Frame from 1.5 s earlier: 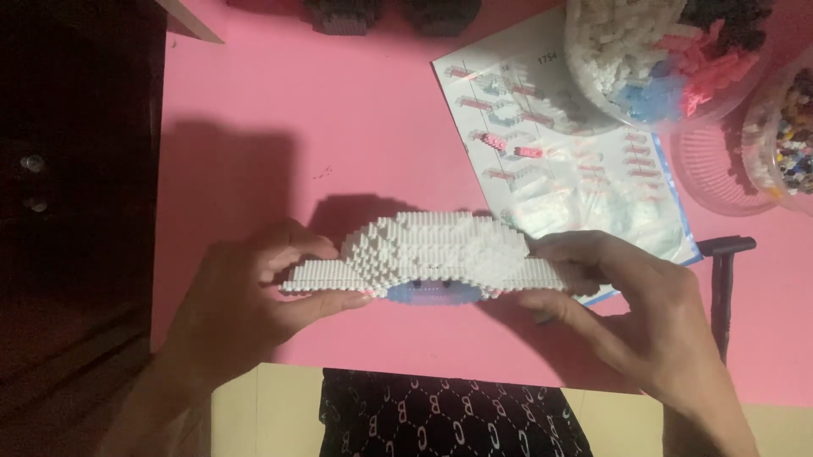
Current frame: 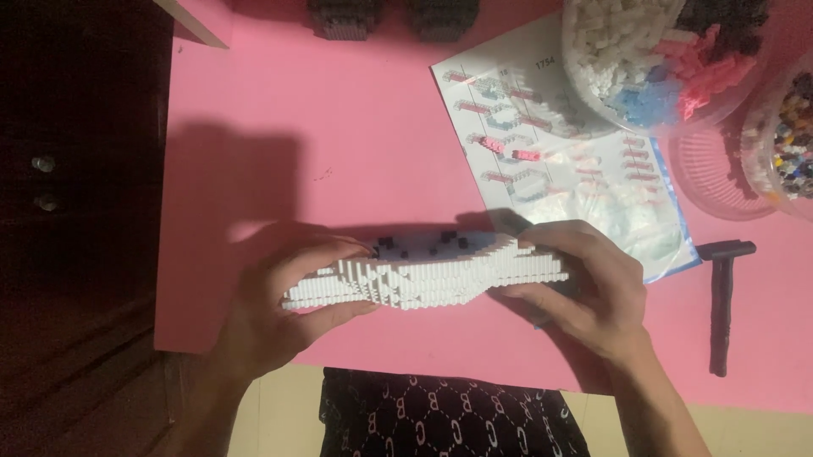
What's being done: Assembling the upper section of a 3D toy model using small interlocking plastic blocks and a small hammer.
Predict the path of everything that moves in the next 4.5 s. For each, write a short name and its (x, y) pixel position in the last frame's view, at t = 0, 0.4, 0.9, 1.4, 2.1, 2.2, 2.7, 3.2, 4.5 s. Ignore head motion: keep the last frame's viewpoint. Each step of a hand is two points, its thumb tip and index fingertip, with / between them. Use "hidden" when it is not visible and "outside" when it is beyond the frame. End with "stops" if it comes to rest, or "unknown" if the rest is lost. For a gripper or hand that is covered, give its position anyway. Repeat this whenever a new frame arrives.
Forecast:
white and blue ring-shaped block model: (426, 269) (425, 268) (427, 272) (432, 287) (446, 309) (447, 309) (434, 292) (439, 294) (445, 276)
left hand: (369, 303)/(357, 254) (369, 300)/(358, 250) (369, 299)/(356, 249) (369, 315)/(356, 261) (382, 337)/(374, 278) (383, 338)/(376, 276) (373, 323)/(370, 279) (383, 323)/(380, 290) (397, 289)/(421, 250)
right hand: (512, 293)/(533, 237) (503, 292)/(523, 240) (499, 302)/(528, 251) (514, 316)/(537, 262) (530, 341)/(560, 286) (531, 339)/(559, 284) (513, 323)/(520, 292) (523, 315)/(520, 297) (494, 319)/(477, 252)

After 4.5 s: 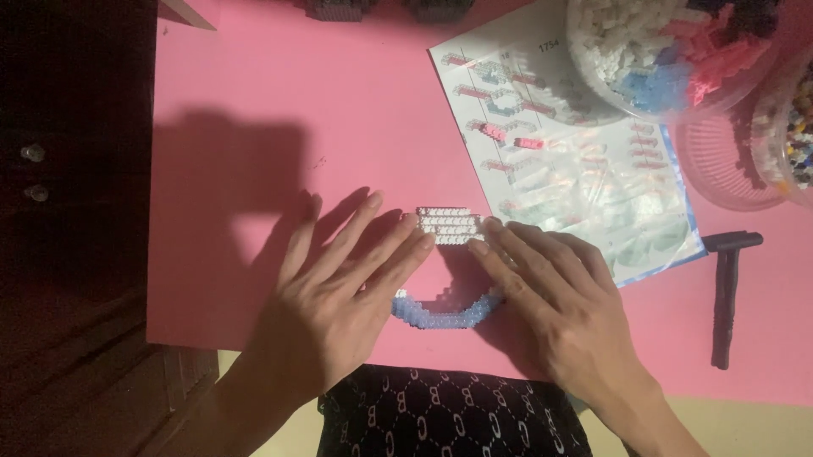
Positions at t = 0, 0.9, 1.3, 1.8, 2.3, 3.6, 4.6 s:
left hand: (394, 281)/(420, 241) (428, 320)/(425, 241) (436, 333)/(426, 241) (438, 327)/(425, 236) (437, 326)/(427, 238) (430, 313)/(414, 236) (346, 278)/(337, 266)
right hand: (495, 311)/(477, 243) (463, 331)/(476, 239) (459, 334)/(472, 239) (451, 334)/(474, 240) (448, 331)/(475, 236) (498, 334)/(519, 261) (549, 283)/(551, 249)

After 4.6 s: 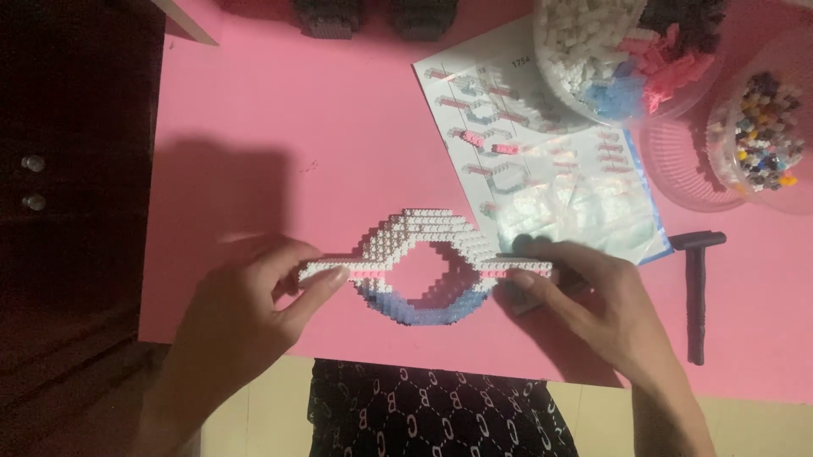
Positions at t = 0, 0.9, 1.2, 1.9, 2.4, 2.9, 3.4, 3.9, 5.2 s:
white and blue ring-shaped block model: (427, 267) (413, 252) (415, 250) (400, 250) (406, 252) (405, 249) (403, 247) (404, 244) (399, 249)
small black hammer: (696, 284) (696, 284) (696, 284) (696, 284) (696, 284) (681, 303) (563, 360) (564, 353) (538, 309)
left hand: (335, 270)/(326, 260) (325, 290)/(308, 226) (469, 301)/(443, 217) (445, 290)/(458, 256) (501, 311)/(476, 192) (493, 293)/(473, 191) (483, 293)/(476, 191) stops
right hand: (527, 276)/(529, 245) (513, 296)/(532, 260) (506, 298)/(525, 263) (487, 291)/(504, 256) (672, 300)/(704, 295) (700, 353)/(707, 343) (598, 366)/(589, 353) (584, 375)/(579, 356) (570, 352)/(571, 338)

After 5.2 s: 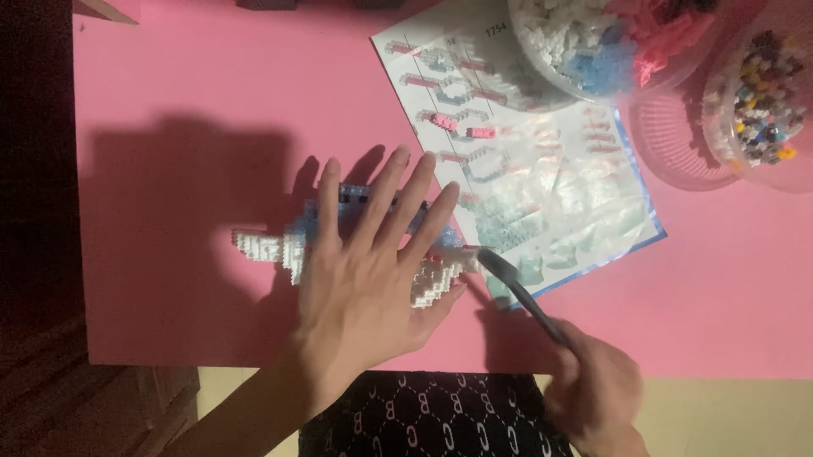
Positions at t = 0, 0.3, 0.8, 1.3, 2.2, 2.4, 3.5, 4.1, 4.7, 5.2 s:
white and blue ring-shaped block model: (368, 249) (370, 247) (371, 245) (366, 251) (346, 231) (338, 198) (362, 227) (370, 245) (370, 233) (371, 231)
small black hammer: (523, 298) (555, 338) (561, 352) (530, 298) (675, 241) (649, 243) (533, 266) (552, 320) (509, 375) (518, 399)
left hand: (463, 286)/(452, 183) (464, 285)/(452, 182) (459, 289)/(449, 183) (458, 285)/(446, 182) (422, 229)/(430, 165) (434, 198)/(397, 143) (340, 174)/(274, 216) (427, 328)/(369, 225) (441, 335)/(448, 199) (440, 331)/(450, 201)
right hand: (557, 343)/(557, 328) (573, 361)/(567, 351) (570, 366)/(554, 334) (578, 349)/(580, 334) (683, 295)/(637, 280) (661, 290)/(622, 278) (571, 294)/(585, 281) (590, 352)/(584, 336) (544, 389)/(562, 384) (544, 384)/(557, 386)

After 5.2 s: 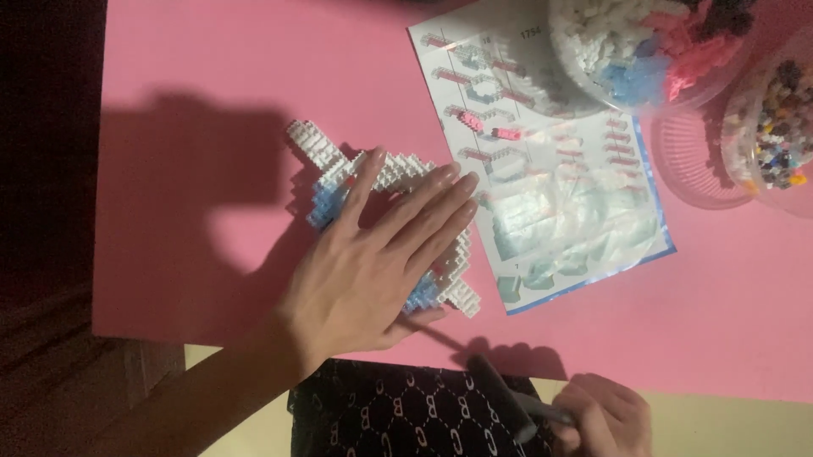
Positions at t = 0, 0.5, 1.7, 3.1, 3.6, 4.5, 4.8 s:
white and blue ring-shaped block model: (386, 226) (385, 228) (383, 221) (386, 217) (377, 194) (389, 215) (388, 214)
small black hammer: (523, 404) (523, 367) (521, 354) (579, 344) (605, 287) (576, 270) (568, 267)
left hand: (447, 331)/(468, 202) (448, 312)/(471, 198) (445, 313)/(462, 193) (439, 286)/(459, 183) (454, 232)/(394, 222) (490, 250)/(428, 158) (496, 263)/(428, 158)
right hand: (544, 392)/(556, 394) (559, 390)/(560, 390) (553, 388)/(554, 385) (580, 385)/(576, 385) (623, 357)/(586, 371) (603, 337)/(577, 359) (593, 333)/(576, 340)

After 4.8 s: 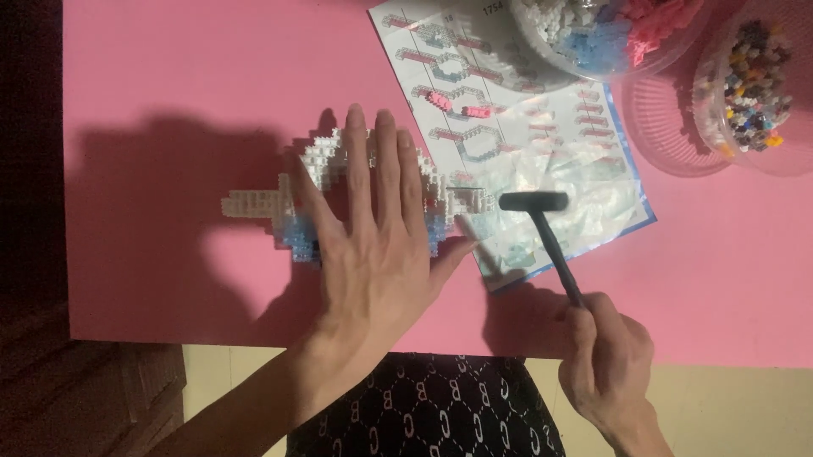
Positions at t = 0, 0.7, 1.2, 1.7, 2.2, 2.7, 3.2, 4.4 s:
white and blue ring-shaped block model: (362, 197) (360, 199) (360, 198) (362, 194) (359, 192) (351, 212) (368, 136) (384, 157)
small black hammer: (549, 241) (504, 254) (518, 249) (564, 268) (526, 253) (601, 199) (570, 203) (581, 177)
left hand: (474, 239)/(398, 138) (470, 242)/(399, 135) (472, 236)/(400, 133) (469, 235)/(399, 131) (468, 232)/(400, 133) (435, 226)/(371, 223) (454, 159)/(417, 118) (420, 234)/(365, 73)
right hand: (577, 305)/(562, 313) (553, 319)/(552, 312) (548, 308)/(552, 315) (560, 313)/(554, 311) (564, 317)/(556, 316) (635, 272)/(599, 282) (609, 265)/(589, 269) (608, 250)/(573, 258)

